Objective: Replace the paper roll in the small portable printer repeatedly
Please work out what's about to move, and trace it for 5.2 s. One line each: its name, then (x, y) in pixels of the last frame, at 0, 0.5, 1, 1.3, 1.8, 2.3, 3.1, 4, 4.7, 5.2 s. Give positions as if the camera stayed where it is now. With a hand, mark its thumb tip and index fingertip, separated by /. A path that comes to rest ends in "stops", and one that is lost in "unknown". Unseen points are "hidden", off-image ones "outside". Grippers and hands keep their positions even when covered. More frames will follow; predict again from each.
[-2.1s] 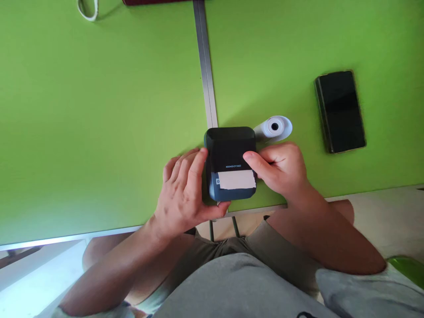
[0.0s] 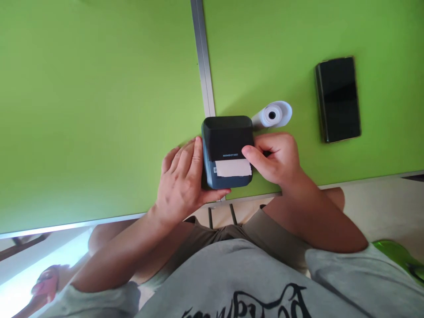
small dark portable printer: (227, 153) (228, 152) (229, 152) (229, 152) (229, 148) (228, 143) stops
thin paper roll with wide black core: hidden hidden hidden hidden (229, 144) (229, 144) (231, 143) (356, 70) (300, 84) (304, 86)
left hand: (230, 189)/(204, 135) (228, 190)/(206, 139) (229, 192)/(208, 140) (230, 194)/(207, 140) (229, 192)/(204, 143) (228, 190)/(205, 143) (228, 190)/(204, 143) (163, 177)/(176, 133) (189, 163)/(182, 142) (224, 190)/(221, 158)
right hand: (236, 148)/(268, 165) (238, 146)/(268, 165) (237, 150)/(267, 166) (234, 159)/(266, 169) unknown

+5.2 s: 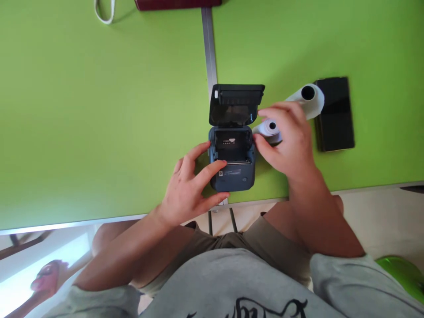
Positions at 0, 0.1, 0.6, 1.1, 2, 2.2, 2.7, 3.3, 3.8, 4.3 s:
small dark portable printer: (233, 148) (232, 148) (233, 148) (232, 150) (231, 150) (231, 149) (233, 148) (232, 158) stops
thick paper roll with narrow core: (268, 129) (269, 126) (278, 115) (238, 140) (234, 146) (234, 149) (235, 155) hidden hidden hidden
left hand: (227, 193)/(225, 162) (228, 195)/(225, 162) (229, 195)/(224, 159) (232, 197)/(213, 147) (231, 195)/(219, 146) (231, 195)/(220, 149) (227, 193)/(232, 170) (227, 192)/(229, 168) (232, 193)/(211, 143) (232, 195)/(210, 143)
right hand: (258, 133)/(255, 114) (257, 129)/(253, 114) (273, 119)/(285, 92) (233, 147)/(230, 144) (230, 147)/(231, 152) (231, 152)/(235, 158) (265, 126)/(264, 115) (243, 141)/(240, 121) (235, 154)/(225, 133) (249, 139)/(234, 122)

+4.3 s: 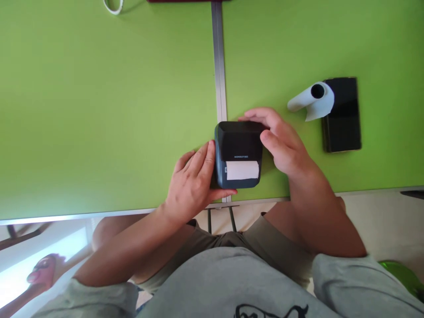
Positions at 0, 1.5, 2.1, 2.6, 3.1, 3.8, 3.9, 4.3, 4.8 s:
small dark portable printer: (238, 155) (239, 145) stops
thin paper roll with wide black core: (311, 98) (311, 98) (311, 98) (311, 98) (311, 98) (311, 98) (311, 98) (309, 99) (274, 148)
thick paper roll with narrow core: hidden (239, 148) (262, 135) (317, 109) (292, 117) (279, 119) stops
right hand: (258, 135)/(241, 118) (245, 146)/(234, 137) (264, 144)/(262, 123) (287, 110)/(296, 114) (268, 117)/(277, 116) (327, 107)/(339, 89) (314, 102)/(332, 71) (297, 103)/(309, 82) (279, 159)/(269, 120)

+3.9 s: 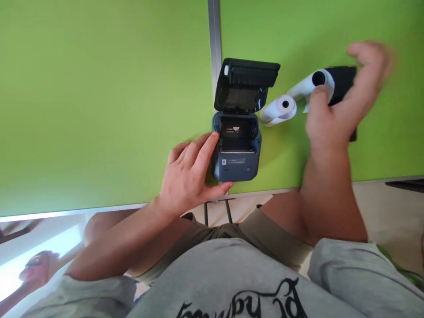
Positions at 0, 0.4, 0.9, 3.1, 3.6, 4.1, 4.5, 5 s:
small dark portable printer: (238, 134) (239, 134) (237, 133) (238, 144) stops
thin paper roll with wide black core: (311, 86) (310, 87) (289, 130) hidden hidden hidden hidden hidden
left hand: (234, 184)/(218, 131) (235, 184)/(220, 133) (235, 185)/(219, 133) (230, 185)/(232, 148) (230, 184)/(229, 146) (234, 187)/(215, 131) stops
right hand: (313, 92)/(334, 58) (296, 94)/(309, 70) (278, 149)/(270, 106) unknown

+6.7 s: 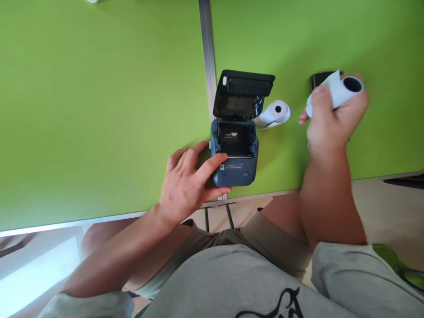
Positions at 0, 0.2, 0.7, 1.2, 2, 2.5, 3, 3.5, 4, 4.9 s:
small dark portable printer: (235, 141) (235, 140) (234, 142) (232, 140) (234, 139) (233, 141) (233, 140) (234, 140) (233, 141) (233, 151)
thin paper roll with wide black core: (336, 92) (313, 93) (310, 99) (305, 111) stops
thick paper roll with narrow core: (273, 114) (273, 114) (273, 114) (273, 114) (285, 117) (238, 136) (234, 138) (235, 147) (236, 150) hidden
left hand: (231, 190)/(223, 155) (232, 191)/(223, 156) (232, 190)/(225, 155) (231, 187)/(222, 155) (233, 188)/(222, 153) (233, 189)/(218, 150) (233, 190)/(217, 149) (230, 188)/(232, 157) (229, 189)/(233, 166) (231, 188)/(225, 149)
right hand: (314, 90)/(318, 93) (291, 101)/(303, 93) unknown

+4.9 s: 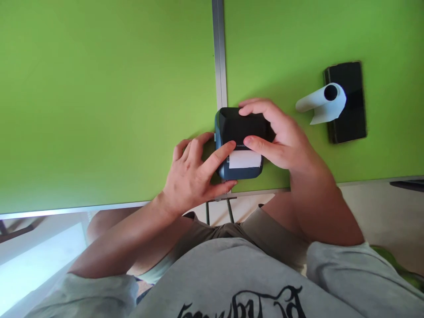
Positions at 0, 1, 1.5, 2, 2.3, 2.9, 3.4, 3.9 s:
small dark portable printer: (240, 143) (240, 144) (242, 143) (241, 132) stops
thick paper roll with narrow core: hidden hidden hidden (244, 133) (241, 136) (328, 91) (311, 108) (279, 103)
left hand: (235, 182)/(232, 141) (237, 185)/(220, 127) (238, 183)/(217, 131) stops
right hand: (241, 144)/(236, 117) (246, 148)/(237, 109) (247, 145)/(245, 118) (256, 113)/(257, 115) (248, 132)/(238, 125) (321, 138)/(324, 65) (281, 110)/(283, 110) (264, 113)/(271, 99)

